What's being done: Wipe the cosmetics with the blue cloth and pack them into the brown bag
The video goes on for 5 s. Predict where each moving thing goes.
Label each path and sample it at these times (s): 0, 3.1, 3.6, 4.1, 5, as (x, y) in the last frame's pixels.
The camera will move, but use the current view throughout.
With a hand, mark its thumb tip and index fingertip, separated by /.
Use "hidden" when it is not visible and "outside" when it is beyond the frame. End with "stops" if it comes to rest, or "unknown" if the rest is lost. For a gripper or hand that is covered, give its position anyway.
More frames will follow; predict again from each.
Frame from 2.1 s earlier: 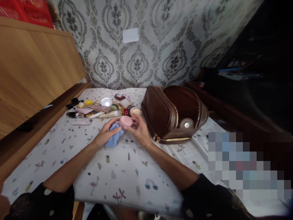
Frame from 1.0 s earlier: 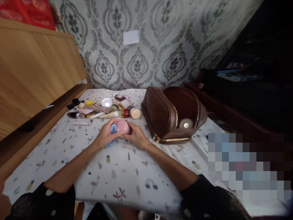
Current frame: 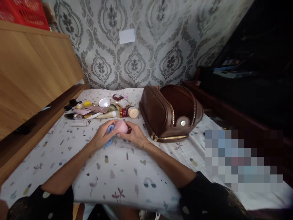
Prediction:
blue cloth: (110, 132) (164, 120) (164, 121) (164, 121) (136, 140)
round pink compact: (121, 127) (157, 101) (157, 101) (157, 101) (162, 108)
left hand: (118, 128)/(119, 121) (174, 117)/(174, 110) (173, 118)/(174, 111) (173, 118)/(174, 110) (141, 137)/(143, 137)
right hand: (116, 134)/(120, 128) (156, 103)/(159, 102) unknown

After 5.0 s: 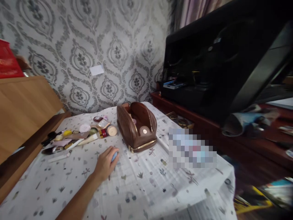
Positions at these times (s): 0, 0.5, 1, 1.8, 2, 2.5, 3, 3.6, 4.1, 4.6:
blue cloth: (114, 157) (114, 156) (108, 144) (84, 125) (84, 125) (86, 144) (80, 163) (93, 153) (89, 158) (100, 148)
dark red bottle with white cap: (98, 119) (98, 119) (98, 119) (100, 119) (100, 119) (98, 125) (100, 146) (101, 147) (99, 149) (102, 148)
left hand: (118, 153)/(120, 152) (117, 154)/(120, 153) (109, 142)/(112, 141) (99, 121)/(102, 117) (100, 121)/(101, 118) (97, 129)/(95, 121) (86, 143)/(85, 138) (95, 149)/(96, 145) (88, 147)/(88, 152) (99, 153)/(103, 143)

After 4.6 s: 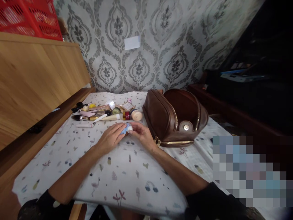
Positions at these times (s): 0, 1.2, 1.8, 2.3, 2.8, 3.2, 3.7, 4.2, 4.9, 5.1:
blue cloth: (125, 129) (117, 131) (117, 131) (117, 132) (117, 132) (118, 132) (127, 134) (118, 132) (123, 134) (123, 134)
dark red bottle with white cap: (127, 130) (121, 135) (119, 137) (119, 138) (120, 136) (120, 140) (126, 140) (123, 141) (126, 141) (126, 140)
left hand: (124, 134)/(129, 125) (121, 132)/(121, 133) (116, 127)/(112, 136) (117, 125)/(118, 132) (118, 125)/(115, 133) (118, 123)/(114, 133) (125, 131)/(130, 133) (126, 130)/(127, 134) (127, 138)/(130, 125) (126, 139)/(130, 126)
right hand: (128, 131)/(128, 126) (127, 133)/(126, 128) (124, 134)/(125, 135) (126, 135)/(124, 132) (122, 138)/(122, 137) (119, 142)/(118, 134) (118, 145)/(123, 138) (120, 151)/(120, 137) (127, 128)/(127, 133) (128, 126)/(130, 132)

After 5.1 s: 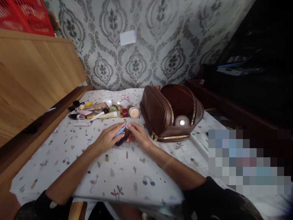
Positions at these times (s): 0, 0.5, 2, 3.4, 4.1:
blue cloth: (120, 131) (117, 130) (115, 130) (157, 101) (154, 101)
dark red bottle with white cap: (122, 136) (125, 127) (125, 125) (178, 75) (167, 90)
left hand: (123, 135)/(127, 123) (121, 134)/(124, 125) (123, 129)/(120, 121) (174, 76)/(169, 82) (158, 100)/(161, 99)
right hand: (125, 123)/(127, 129) (130, 120)/(131, 123) (132, 118)/(133, 120) (199, 64)/(195, 59) (171, 88)/(166, 87)

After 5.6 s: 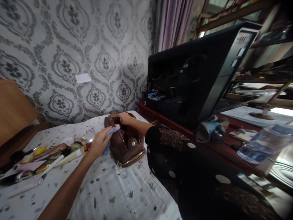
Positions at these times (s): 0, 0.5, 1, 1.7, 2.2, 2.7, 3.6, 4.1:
blue cloth: (109, 137) (108, 136) (103, 140) (110, 126) (112, 128) (109, 129) (97, 162) (86, 159)
left hand: (112, 132)/(115, 129) (112, 132)/(115, 129) (106, 138)/(109, 134) (116, 122)/(116, 124) (117, 124)/(117, 127) (115, 125)/(116, 126) (96, 163)/(100, 160) (83, 158)/(87, 146)
right hand: (119, 121)/(119, 118) (121, 121)/(119, 118) (109, 147)/(116, 148) (120, 124)/(119, 122) (120, 122)/(119, 120) unknown

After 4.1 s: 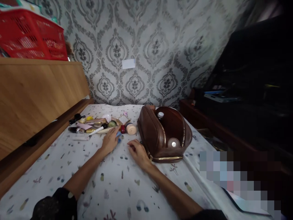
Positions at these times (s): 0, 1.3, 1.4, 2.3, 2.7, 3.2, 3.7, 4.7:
blue cloth: (119, 137) (101, 135) (101, 134) (100, 135) (100, 135) (94, 135) (90, 136) hidden
shiny pink tube with gold cap: (99, 121) (97, 124) (98, 124) (110, 124) (108, 126) stops
foundation bottle with black cap: hidden hidden hidden hidden hidden (99, 128) (96, 125) (111, 137)
left hand: (116, 136)/(121, 127) (96, 132)/(102, 123) (97, 130)/(102, 124) (102, 131)/(108, 123) (95, 128)/(99, 126) (100, 125)/(102, 122) (99, 126)/(102, 123) (109, 138)/(110, 137)

